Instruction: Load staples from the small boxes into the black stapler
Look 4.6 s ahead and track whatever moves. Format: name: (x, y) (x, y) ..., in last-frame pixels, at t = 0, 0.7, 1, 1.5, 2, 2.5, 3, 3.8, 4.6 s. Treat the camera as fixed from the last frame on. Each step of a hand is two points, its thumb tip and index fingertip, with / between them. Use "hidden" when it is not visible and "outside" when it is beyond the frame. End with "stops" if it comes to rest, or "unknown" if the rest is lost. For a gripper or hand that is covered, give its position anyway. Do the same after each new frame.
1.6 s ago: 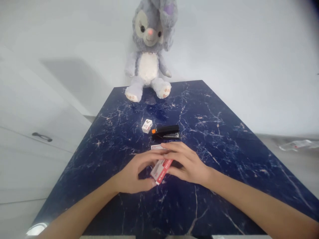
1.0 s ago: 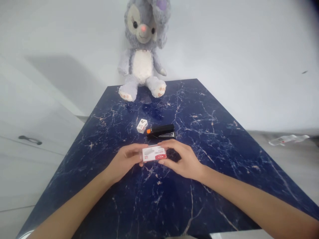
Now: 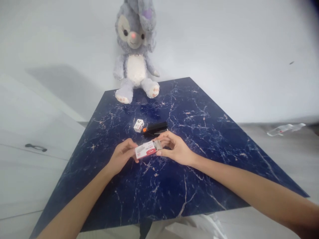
white staple box with red corner: (146, 150) (141, 146) (138, 142) (143, 146) (146, 149) (147, 150) (143, 147) (146, 150) (158, 161)
silver strip of staples: hidden hidden (153, 143) (158, 145) (161, 146) (164, 144) (161, 147) (156, 151) hidden
left hand: (137, 149)/(136, 151) (137, 146)/(137, 142) (133, 142)/(134, 137) (140, 147)/(138, 142) (143, 151)/(141, 146) (143, 153)/(142, 148) (140, 148)/(139, 143) (146, 155)/(145, 145) (145, 132)/(146, 128)
right hand: (157, 156)/(158, 142) (153, 156)/(157, 144) (158, 148)/(159, 135) (158, 147)/(156, 145) (160, 150)/(157, 148) (165, 147)/(162, 146) (165, 142)/(167, 142) (158, 152)/(158, 154) (167, 134)/(166, 127)

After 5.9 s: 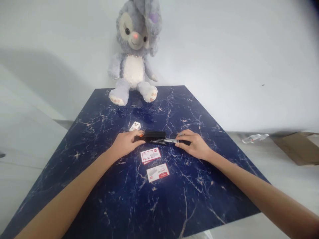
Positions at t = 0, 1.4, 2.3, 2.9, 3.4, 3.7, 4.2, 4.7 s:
small white box with black picture: (135, 127) (135, 127) (135, 127) (135, 127) (139, 125) (151, 124) (176, 139) (170, 147)
left hand: (143, 141)/(141, 135) (140, 143)/(141, 135) (145, 146)/(145, 135) (147, 148)/(149, 135) (140, 131)/(138, 120) (150, 128)/(150, 119) (167, 145)/(175, 132) (145, 161)/(149, 153)
right hand: (176, 142)/(174, 140) (173, 143)/(166, 140) (177, 150)/(174, 140) (169, 156)/(171, 156) (173, 147)/(171, 146) (177, 145)/(174, 141) (180, 145)/(176, 137) (171, 150)/(167, 144)

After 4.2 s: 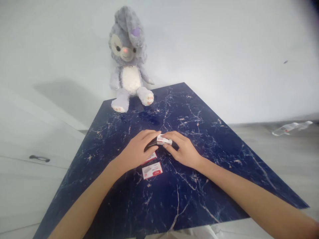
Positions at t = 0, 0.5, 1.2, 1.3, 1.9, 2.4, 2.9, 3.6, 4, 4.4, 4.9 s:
white staple box with red corner: (152, 171) (152, 171) (152, 171) (152, 171) (152, 171) (151, 172) (147, 158) (149, 153) (158, 154) (158, 154) (155, 150)
white staple box with red border: (151, 156) (147, 157) (139, 150) (140, 154) (147, 158) (146, 158) (143, 166) (147, 160) (150, 159) (152, 158) (155, 156)
small white box with black picture: (164, 140) (161, 147) (161, 148) (161, 149) (161, 149) (159, 151) (159, 148) (159, 145) (159, 140) (159, 140) (166, 142)
left hand: (155, 146)/(161, 134) (139, 161)/(142, 154) (133, 159)/(133, 154) (135, 160)/(136, 155) (143, 163)/(147, 157) (143, 164)/(145, 158) (135, 162)/(136, 153) (149, 161)/(141, 138) (155, 168)/(147, 140) (161, 169)/(152, 140) (154, 159)/(145, 136)
right hand: (167, 145)/(162, 138) (163, 150)/(158, 144) (152, 160)/(151, 157) (153, 160)/(151, 158) (166, 152)/(159, 146) (158, 178)/(153, 176) (151, 162)/(147, 158) (166, 149)/(165, 140) (164, 160)/(159, 140) (166, 159)/(162, 139) (164, 144)/(155, 130)

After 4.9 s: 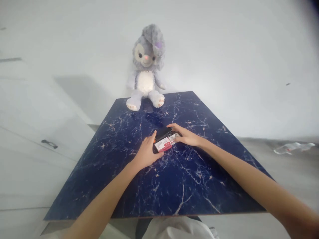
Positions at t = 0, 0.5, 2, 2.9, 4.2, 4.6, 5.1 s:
black stapler with orange button: (164, 135) (168, 138) (167, 140) (189, 136) (219, 120) (220, 120) (215, 119)
white staple box with red corner: (162, 145) (159, 141) (163, 147) (183, 137) (216, 119) (214, 122) (210, 120)
white staple box with red border: (164, 149) (161, 148) hidden hidden (214, 124) (212, 126) (209, 125)
red and white staple box: hidden (162, 151) hidden hidden (214, 127) (213, 129) (208, 128)
small white box with black picture: (174, 138) (173, 160) (159, 134) (181, 127) (212, 112) (210, 114) (204, 114)
left hand: (161, 153)/(156, 131) (157, 149)/(155, 139) (166, 159)/(154, 131) (183, 145)/(181, 127) (195, 136)/(197, 125) (131, 135)/(131, 130) (136, 135)/(135, 141)
right hand: (173, 139)/(166, 127) (172, 147)/(171, 137) (171, 142)/(167, 132) (189, 142)/(188, 125) (227, 116)/(229, 111) (223, 117)/(233, 111) (224, 114)/(218, 117)

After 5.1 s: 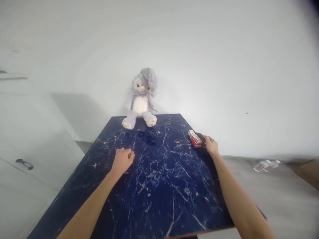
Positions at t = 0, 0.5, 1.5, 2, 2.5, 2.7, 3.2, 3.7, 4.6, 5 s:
black stapler with orange button: (201, 139) (202, 139) (187, 139) (180, 140) (182, 140) (182, 140) (182, 140) (185, 142) (188, 145) (163, 145)
white staple box with red corner: (196, 140) (197, 141) (185, 144) (178, 145) (178, 145) (178, 145) (178, 145) (177, 146) (194, 144) (154, 148)
white staple box with red border: (196, 144) (196, 145) (184, 148) (178, 149) (178, 149) (178, 149) (178, 149) hidden hidden hidden
red and white staple box: (196, 147) (196, 147) (184, 150) (178, 151) (178, 151) (178, 151) (178, 151) hidden hidden hidden
small white box with black picture: (192, 134) (191, 134) (186, 135) (184, 135) (182, 134) (173, 133) (170, 139) (169, 139) (188, 137) (149, 140)
left hand: (133, 152)/(131, 158) (138, 159)/(132, 166) (138, 156)/(135, 162) (139, 155)/(136, 160) (147, 161)/(149, 156) (147, 161)/(148, 158) (146, 161)/(148, 159) (147, 162)/(149, 159) (146, 163)/(149, 160) (131, 154)/(134, 151)

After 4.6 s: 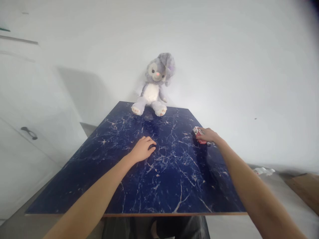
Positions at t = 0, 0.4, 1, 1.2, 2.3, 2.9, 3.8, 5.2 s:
black stapler with orange button: (195, 138) (171, 134) (125, 128) (128, 127) (133, 131) (139, 132) (138, 131) (144, 131)
white staple box with red corner: (201, 138) (161, 136) (122, 132) (123, 132) (126, 137) (125, 135) (123, 132) (143, 141)
small white box with black picture: (197, 131) (158, 127) (115, 126) stops
left hand: (155, 147)/(157, 145) (141, 137)/(144, 134) (112, 128)/(115, 125) (122, 133)/(124, 130) (127, 129)/(123, 125) (140, 129)/(129, 129) (117, 134)/(122, 128) (141, 145)/(143, 136)
right hand: (197, 137)/(198, 127) (158, 136)/(158, 126) (124, 127)/(126, 122) (127, 132)/(127, 128) (134, 135)/(136, 135) (134, 136)/(137, 138) (149, 140)/(146, 138) (152, 136)/(152, 135)

